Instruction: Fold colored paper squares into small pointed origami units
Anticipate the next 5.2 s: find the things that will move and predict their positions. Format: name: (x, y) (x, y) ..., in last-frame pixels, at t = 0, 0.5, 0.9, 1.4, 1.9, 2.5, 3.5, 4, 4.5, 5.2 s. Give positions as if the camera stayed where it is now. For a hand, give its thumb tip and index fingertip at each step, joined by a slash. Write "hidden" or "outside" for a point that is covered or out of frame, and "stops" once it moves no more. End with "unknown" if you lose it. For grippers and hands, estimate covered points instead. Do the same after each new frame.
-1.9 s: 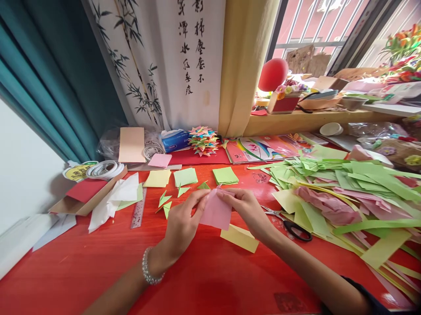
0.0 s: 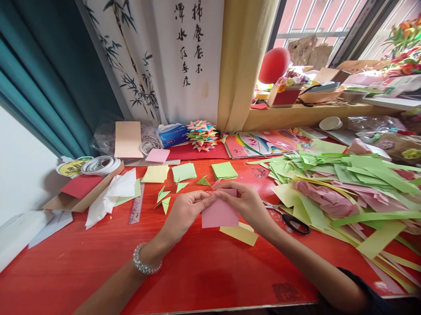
pink paper square: (220, 213) (214, 206) (215, 211) (215, 210) (215, 213) (215, 214) (211, 222) (210, 187) (218, 199) (216, 207)
left hand: (215, 195)/(220, 198) (209, 192)/(216, 193) (212, 197)/(215, 203) (212, 196)/(214, 203) (213, 199)/(215, 206) (213, 201)/(212, 208) (211, 199)/(212, 207) (199, 183)/(199, 186) (210, 193)/(211, 188) (209, 193)/(210, 196)
right hand: (219, 191)/(214, 191) (220, 193)/(212, 186) (219, 194)/(212, 204) (224, 191)/(214, 201) (221, 199)/(212, 203) (219, 200)/(213, 205) (212, 209)/(219, 217) (221, 186)/(221, 190) (225, 188)/(219, 185) (218, 195)/(210, 189)

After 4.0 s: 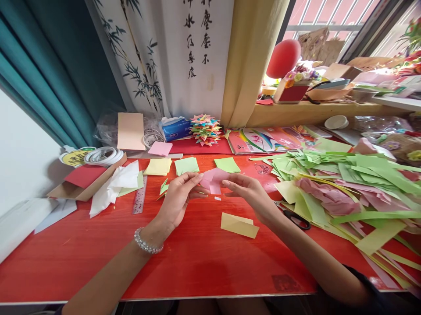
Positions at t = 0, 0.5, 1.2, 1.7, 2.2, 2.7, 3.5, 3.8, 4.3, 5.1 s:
pink paper square: (214, 180) (221, 192) (219, 200) (221, 202) (221, 207) (222, 202) (223, 206) (218, 211) (220, 202) (217, 183)
left hand: (203, 175)/(203, 179) (214, 186)/(215, 182) (213, 186)/(214, 189) (215, 189)/(216, 192) (214, 190)/(219, 192) (216, 192)/(217, 195) (218, 191)/(218, 193) (215, 190)/(214, 200) (215, 188)/(214, 193) (214, 185)/(217, 187)
right hand: (226, 180)/(224, 184) (229, 181)/(222, 179) (222, 189)/(214, 182) (220, 193)/(217, 199) (219, 196)/(221, 206) (221, 191)/(220, 200) (220, 195)/(222, 203) (216, 202)/(228, 210) (221, 192)/(224, 199) (220, 190)/(218, 194)

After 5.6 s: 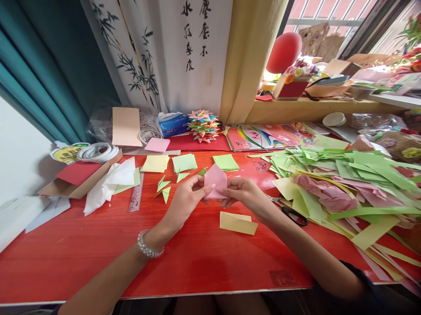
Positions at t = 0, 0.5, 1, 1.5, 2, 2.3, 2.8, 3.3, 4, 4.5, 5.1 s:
pink paper square: (215, 182) (218, 189) (220, 191) (216, 192) (219, 197) (217, 189) (218, 187) (218, 189) (213, 185) (215, 181) (215, 186)
left hand: (213, 186)/(212, 187) (212, 182)/(212, 179) (209, 180)/(215, 177) (212, 182)/(215, 180) (215, 187)/(216, 190) (212, 183)/(211, 186) (214, 183)/(211, 185) (216, 187)/(215, 189) (205, 179)/(213, 179) (213, 184)/(215, 185) (215, 188)/(220, 183)
right hand: (217, 190)/(218, 195) (223, 184)/(217, 177) (228, 181)/(220, 179) (225, 182)/(215, 177) (221, 186)/(216, 190) (220, 187)/(214, 186) (223, 184)/(215, 190) (221, 186)/(216, 186) (224, 186)/(215, 183) (218, 189)/(216, 192) (224, 182)/(224, 185)

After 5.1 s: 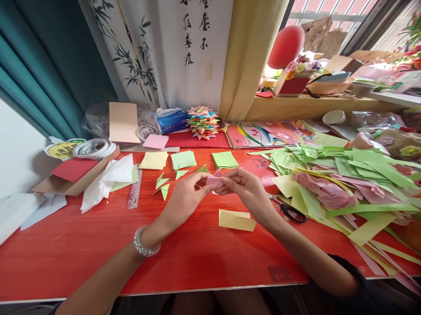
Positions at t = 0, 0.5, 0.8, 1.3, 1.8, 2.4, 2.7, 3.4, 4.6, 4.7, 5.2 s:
pink paper square: (214, 183) (212, 191) (211, 189) (218, 181) (217, 180) (218, 182) (219, 183) (215, 185) (213, 186) (212, 188) (214, 185)
left hand: (214, 185)/(219, 180) (213, 181)/(217, 187) (214, 183)/(217, 185) (212, 182)/(216, 172) (212, 183)/(220, 179) (214, 182)/(219, 179) (214, 182)/(219, 181) (215, 183)/(219, 185) (217, 186)/(216, 192) (219, 189)/(214, 196) (218, 186)/(216, 189)
right hand: (224, 179)/(223, 182) (217, 186)/(220, 190) (217, 185)/(219, 190) (226, 176)/(221, 172) (224, 177)/(221, 181) (224, 180)/(223, 177) (223, 182)/(218, 182) (220, 182)/(217, 185) (219, 181)/(219, 188) stops

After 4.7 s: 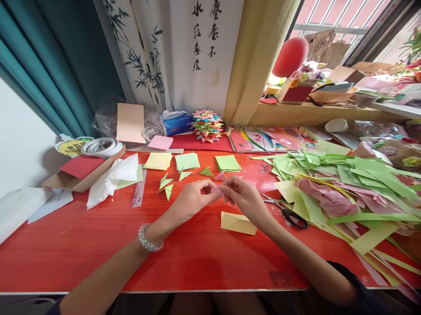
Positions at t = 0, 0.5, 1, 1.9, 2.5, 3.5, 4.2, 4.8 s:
pink paper square: (216, 190) (219, 187) (214, 192) (219, 184) (221, 179) (226, 184) (221, 187) (220, 188)
left hand: (223, 191)/(218, 198) (222, 188)/(220, 191) (215, 185)/(212, 196) (219, 187)/(227, 178) (216, 181)/(221, 172) (220, 184)/(226, 176) (218, 182)/(225, 178) (220, 184)/(221, 187)
right hand: (221, 185)/(222, 191) (222, 186)/(222, 193) (216, 196)/(209, 197) (224, 187)/(215, 188) (225, 186)/(224, 196) (225, 189)/(221, 189) (218, 192)/(214, 181) (218, 191)/(215, 199)

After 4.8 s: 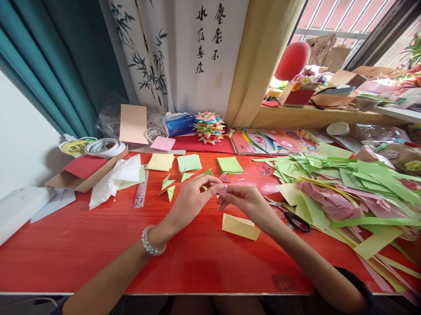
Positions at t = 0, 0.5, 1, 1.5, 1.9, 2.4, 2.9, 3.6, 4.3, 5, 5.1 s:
pink paper square: (222, 190) (219, 191) (219, 200) (221, 199) (218, 191) (219, 192) (222, 194) (222, 189) (194, 179) hidden hidden
folded yellow paper: (241, 227) (241, 227) (241, 227) (241, 227) (241, 227) (241, 227) (241, 227) (241, 227) (229, 190) (231, 198) (229, 202)
left hand: (223, 185)/(224, 188) (224, 191)/(222, 195) (226, 194)/(220, 200) (224, 190)/(221, 196) (223, 193)/(217, 197) (222, 191)/(219, 195) (222, 188)/(222, 193) (223, 177)/(224, 180) (209, 157)/(210, 163) (221, 176)/(220, 193) (223, 178)/(221, 193)
right hand: (221, 193)/(218, 200) (218, 199)/(217, 206) (217, 205)/(220, 215) (218, 205)/(221, 212) (220, 200)/(222, 207) (230, 193)/(225, 196) (227, 194)/(229, 198) (230, 187)/(231, 188) (235, 184)/(239, 188) (232, 187)/(229, 177) (227, 193)/(225, 179)

